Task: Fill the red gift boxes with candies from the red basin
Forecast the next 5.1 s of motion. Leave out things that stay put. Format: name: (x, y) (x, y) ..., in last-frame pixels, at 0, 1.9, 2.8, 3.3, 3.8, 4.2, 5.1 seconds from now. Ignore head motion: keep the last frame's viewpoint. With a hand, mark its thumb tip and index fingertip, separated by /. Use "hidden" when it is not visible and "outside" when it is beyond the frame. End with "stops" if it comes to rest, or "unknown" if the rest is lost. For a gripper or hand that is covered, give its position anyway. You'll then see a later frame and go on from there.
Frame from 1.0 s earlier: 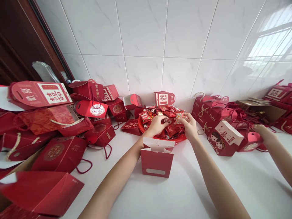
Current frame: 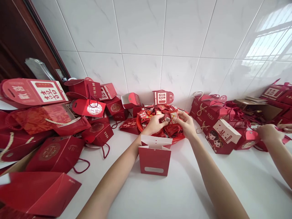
bunch of red and gold wrapped candies: (174, 117) (180, 116) (179, 116) (182, 116) stops
left hand: (171, 122)/(170, 120) (172, 135)/(173, 139) (166, 117)/(170, 117) (175, 127)/(177, 126) unknown
right hand: (173, 118)/(175, 115) (178, 115)/(180, 114) (179, 115)/(180, 114) (180, 115)/(184, 114) stops

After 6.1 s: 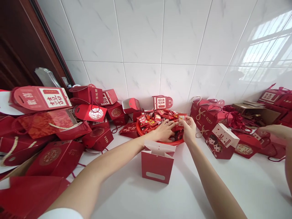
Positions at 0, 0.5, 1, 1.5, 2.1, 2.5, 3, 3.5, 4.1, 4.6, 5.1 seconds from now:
bunch of red and gold wrapped candies: (182, 120) (182, 120) (181, 120) (179, 121) (176, 120) (173, 121) (173, 119) (172, 121) (178, 120) (172, 132) (169, 133)
left hand: (173, 140)/(171, 137) (171, 136)/(171, 136) (171, 123)/(171, 120) (169, 121)/(170, 119) (168, 119)/(169, 115) (169, 121)/(168, 115) (167, 121)/(172, 119) (170, 118)/(168, 124) (161, 113)/(160, 120) (161, 113)/(159, 120) (161, 113)/(161, 118)
right hand: (179, 119)/(183, 118) (180, 119)/(183, 118) (179, 119)/(182, 118) (176, 118)/(179, 118) (170, 122)/(174, 116) (171, 121)/(172, 120) (171, 119)/(170, 116) (170, 119)/(168, 116) (174, 119)/(176, 120) (170, 138)/(164, 136) (167, 136)/(167, 133)

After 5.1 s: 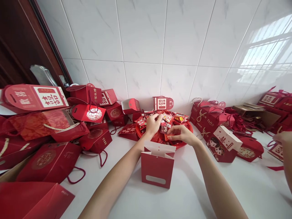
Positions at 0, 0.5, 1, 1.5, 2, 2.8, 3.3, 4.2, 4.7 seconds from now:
bunch of red and gold wrapped candies: (171, 135) (172, 123) (173, 125) (171, 127) (174, 122) (176, 122) (177, 122) (180, 121) (186, 120)
red and white patterned candy: hidden hidden hidden hidden (166, 122) (167, 120) (167, 121) (176, 122) hidden
left hand: (162, 114)/(163, 120) (165, 117)/(163, 123) (168, 121)/(162, 127) (168, 122)/(167, 127) (168, 120)/(170, 119) (171, 124)/(172, 114) (173, 126)/(172, 117) (173, 125)/(171, 121) (170, 139)/(176, 135)
right hand: (168, 139)/(168, 136) (174, 126)/(176, 122) (175, 121)/(176, 120) (172, 123)/(172, 120) (174, 122)/(174, 121) (173, 123)/(175, 119) (174, 123)/(176, 119) (176, 122)/(179, 118) (181, 120)/(186, 117)

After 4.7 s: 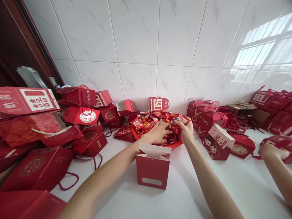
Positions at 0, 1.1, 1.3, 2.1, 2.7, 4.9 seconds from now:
left hand: (166, 140)/(172, 136) (168, 145)/(170, 144) unknown

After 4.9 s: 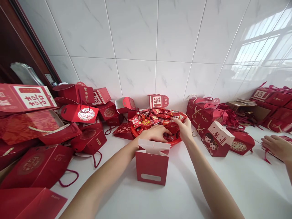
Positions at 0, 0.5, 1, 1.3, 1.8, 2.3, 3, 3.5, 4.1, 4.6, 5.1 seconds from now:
bunch of red and gold wrapped candies: (179, 117) (178, 116) (179, 117) (178, 117) (177, 118) (170, 123) (171, 121) (171, 121) (178, 118) stops
left hand: (167, 142)/(171, 138) (167, 140)/(169, 140) (167, 122)/(166, 121) (166, 119)/(165, 118) (163, 118)/(164, 118) (158, 116)/(161, 116) (163, 113)/(161, 120) (164, 114)/(158, 122) (165, 126)/(166, 130) (155, 121)/(162, 121) (164, 130)/(166, 122)
right hand: (172, 117)/(176, 114) (172, 117)/(175, 114) (173, 117)/(175, 115) (173, 117)/(176, 114) (171, 117)/(172, 115) (163, 125)/(163, 120) (167, 124)/(167, 118) (166, 124)/(167, 119) (173, 115)/(172, 116) (175, 114)/(174, 115) (176, 114)/(174, 115)

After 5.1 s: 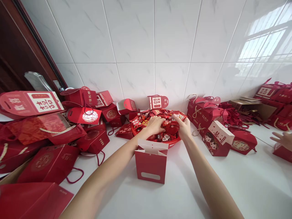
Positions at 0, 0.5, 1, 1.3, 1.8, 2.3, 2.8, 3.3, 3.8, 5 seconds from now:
bunch of red and gold wrapped candies: (178, 117) (179, 117) (178, 117) (178, 117) (177, 117) (177, 119) (178, 118) (178, 117) (179, 118) (170, 122)
left hand: (163, 130)/(165, 123) (160, 128)/(167, 124) (158, 121)/(159, 116) (159, 121)/(158, 116) (156, 120)/(159, 118) (163, 129)/(167, 122) (156, 118)/(159, 116) (156, 118)/(159, 115) (138, 125)/(137, 118) (146, 122)/(146, 113)
right hand: (173, 114)/(173, 115) (173, 114)/(174, 115) (173, 114)/(173, 115) (172, 115)/(172, 116) (172, 116)/(172, 118) (172, 115)/(172, 119) (172, 115)/(173, 119) (172, 115)/(172, 117) (172, 115)/(172, 118) (157, 127)/(160, 126)

